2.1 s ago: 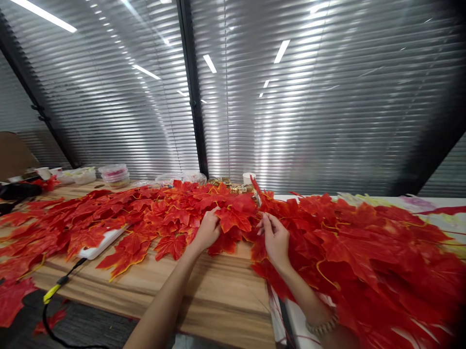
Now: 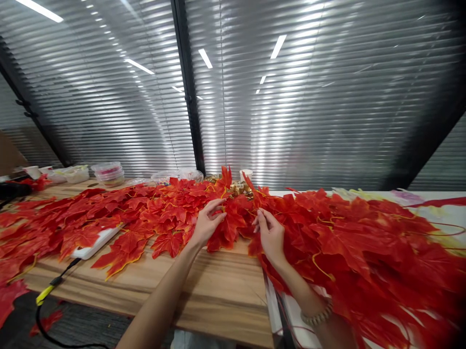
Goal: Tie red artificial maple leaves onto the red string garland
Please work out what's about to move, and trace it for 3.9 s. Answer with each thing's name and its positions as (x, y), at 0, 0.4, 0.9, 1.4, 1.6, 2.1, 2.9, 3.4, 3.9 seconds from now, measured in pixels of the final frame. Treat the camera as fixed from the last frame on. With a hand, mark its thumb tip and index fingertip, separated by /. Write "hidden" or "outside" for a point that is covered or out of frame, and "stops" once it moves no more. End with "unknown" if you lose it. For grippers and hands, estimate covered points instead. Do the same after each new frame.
red maple leaf sprig: (230, 213) (233, 216) (233, 233) (232, 235) (233, 235) (233, 233) (233, 236) (233, 237) (231, 239)
red string garland with leaves: (258, 205) (258, 205) (251, 211) (249, 212) (249, 211) (247, 208) stops
left hand: (227, 214)/(226, 201) (233, 221)/(234, 209) (237, 226)/(237, 212) (237, 222)/(234, 215) (236, 222)/(233, 213) (236, 221)/(233, 212) (239, 226)/(237, 217) (240, 228)/(238, 219) (241, 230)/(238, 222)
right hand: (260, 213)/(254, 214) (258, 214)/(254, 212) (245, 221)/(238, 216) (243, 222)/(240, 224) (245, 220)/(239, 224) (245, 220)/(240, 222) (243, 223)/(241, 226) (242, 224)/(240, 225) (240, 226)/(238, 227)

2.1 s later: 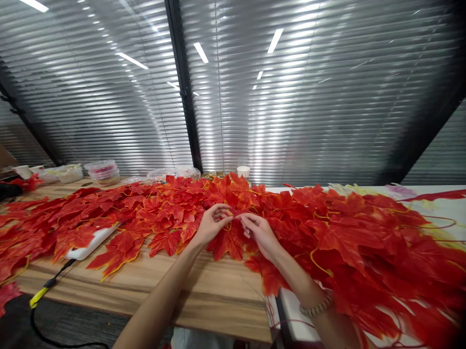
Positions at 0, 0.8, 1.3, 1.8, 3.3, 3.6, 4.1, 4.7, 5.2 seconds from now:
left hand: (234, 218)/(231, 209) (237, 223)/(234, 214) (238, 225)/(236, 217) (238, 227)/(236, 219) (242, 232)/(235, 215) (241, 228)/(238, 224) stops
right hand: (242, 217)/(238, 219) (241, 220)/(239, 223) (239, 221)/(237, 222) (238, 223)/(236, 225) (242, 219)/(241, 214) (243, 218)/(241, 214) (244, 218)/(241, 214) (245, 215)/(241, 212) (247, 213)/(247, 209)

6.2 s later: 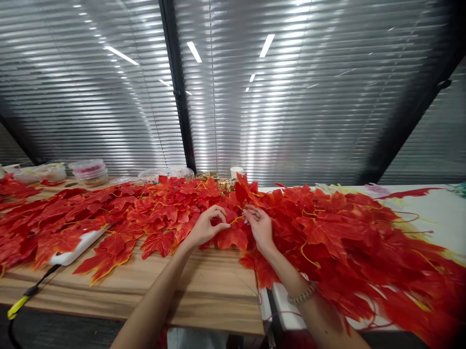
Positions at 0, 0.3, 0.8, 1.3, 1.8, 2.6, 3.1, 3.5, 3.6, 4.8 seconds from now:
red maple leaf sprig: (234, 229) (235, 227) (234, 218) (234, 216) (228, 218) (214, 208) (201, 206) (212, 209) (212, 211) (213, 244)
red string garland with leaves: (245, 198) (246, 197) (259, 196) (262, 198) (248, 200) (248, 200) (244, 198) (242, 198) (241, 198) hidden
left hand: (230, 225)/(226, 226) (229, 226)/(224, 228) (227, 225)/(222, 227) (226, 219)/(221, 222) (220, 212)/(224, 216) (192, 193)/(196, 197) (171, 194)/(178, 197) (190, 194)/(194, 198) (190, 194)/(194, 199) (238, 238)/(244, 235)
right hand: (245, 211)/(247, 207) (245, 210)/(247, 206) (252, 208)/(256, 205) (254, 208)/(259, 212) (238, 214)/(243, 213) (241, 213)/(245, 214) (240, 213)/(243, 209) (239, 215)/(241, 210) (239, 215)/(240, 211) unknown

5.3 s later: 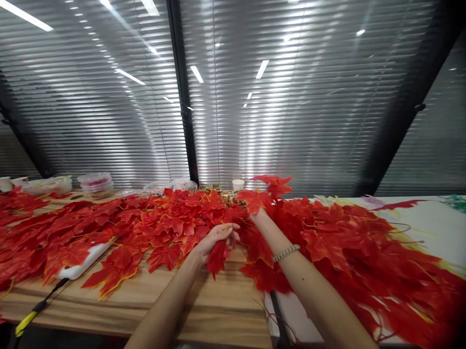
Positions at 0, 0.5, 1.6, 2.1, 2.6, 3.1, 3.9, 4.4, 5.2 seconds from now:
red maple leaf sprig: (218, 252) (216, 231) (224, 234) (224, 231) (225, 234) (226, 231) (226, 235) stops
left hand: (234, 231)/(238, 228) (220, 215)/(219, 216) (232, 225)/(239, 226) (222, 222)/(221, 235) (225, 225)/(226, 227) (223, 220)/(222, 222) (230, 228)/(230, 226) stops

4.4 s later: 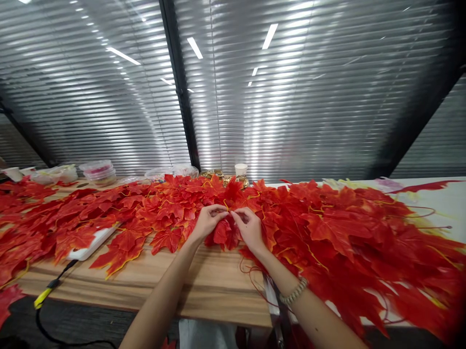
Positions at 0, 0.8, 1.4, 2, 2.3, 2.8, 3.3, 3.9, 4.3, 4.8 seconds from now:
red maple leaf sprig: (226, 221) (226, 221) (227, 221) (227, 224) (227, 222) (226, 223) (223, 221) (215, 211) (211, 211) (217, 209)
red string garland with leaves: (240, 238) (240, 237) (241, 238) (241, 239) (241, 238) (240, 238) (239, 239) (238, 245) (236, 252) (242, 255)
left hand: (229, 213)/(229, 211) (229, 214)/(229, 212) (230, 215)/(230, 213) (232, 217)/(231, 216) (231, 215)/(229, 213) (232, 218)/(229, 216) (230, 212)/(229, 214) (205, 196)/(206, 200) (192, 195)/(195, 200) (210, 198)/(205, 201)
right hand: (233, 213)/(232, 215) (233, 213)/(232, 215) (233, 214)/(232, 215) (232, 214)/(231, 215) (235, 212)/(234, 213) (232, 214)/(232, 217) (230, 215)/(227, 213) (223, 229)/(224, 237) (226, 239)/(218, 243) (231, 218)/(229, 219)

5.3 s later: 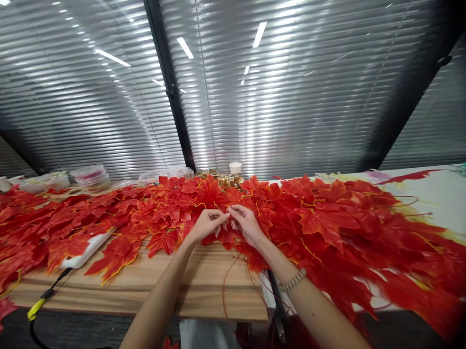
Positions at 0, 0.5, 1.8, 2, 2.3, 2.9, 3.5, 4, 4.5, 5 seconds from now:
red string garland with leaves: (236, 254) (234, 253) (227, 271) (229, 275) (236, 275) stops
red maple leaf sprig: hidden hidden hidden hidden hidden (160, 208) (159, 207) (162, 199) (197, 179) (216, 191)
left hand: (228, 214)/(226, 226) (224, 210)/(224, 217) (222, 261)/(222, 264) (222, 262)/(224, 264) (224, 260)/(226, 264) (167, 195)/(178, 201) (172, 206)/(165, 205) (164, 197)/(166, 200) (197, 203)/(197, 207) (216, 205)/(219, 201)

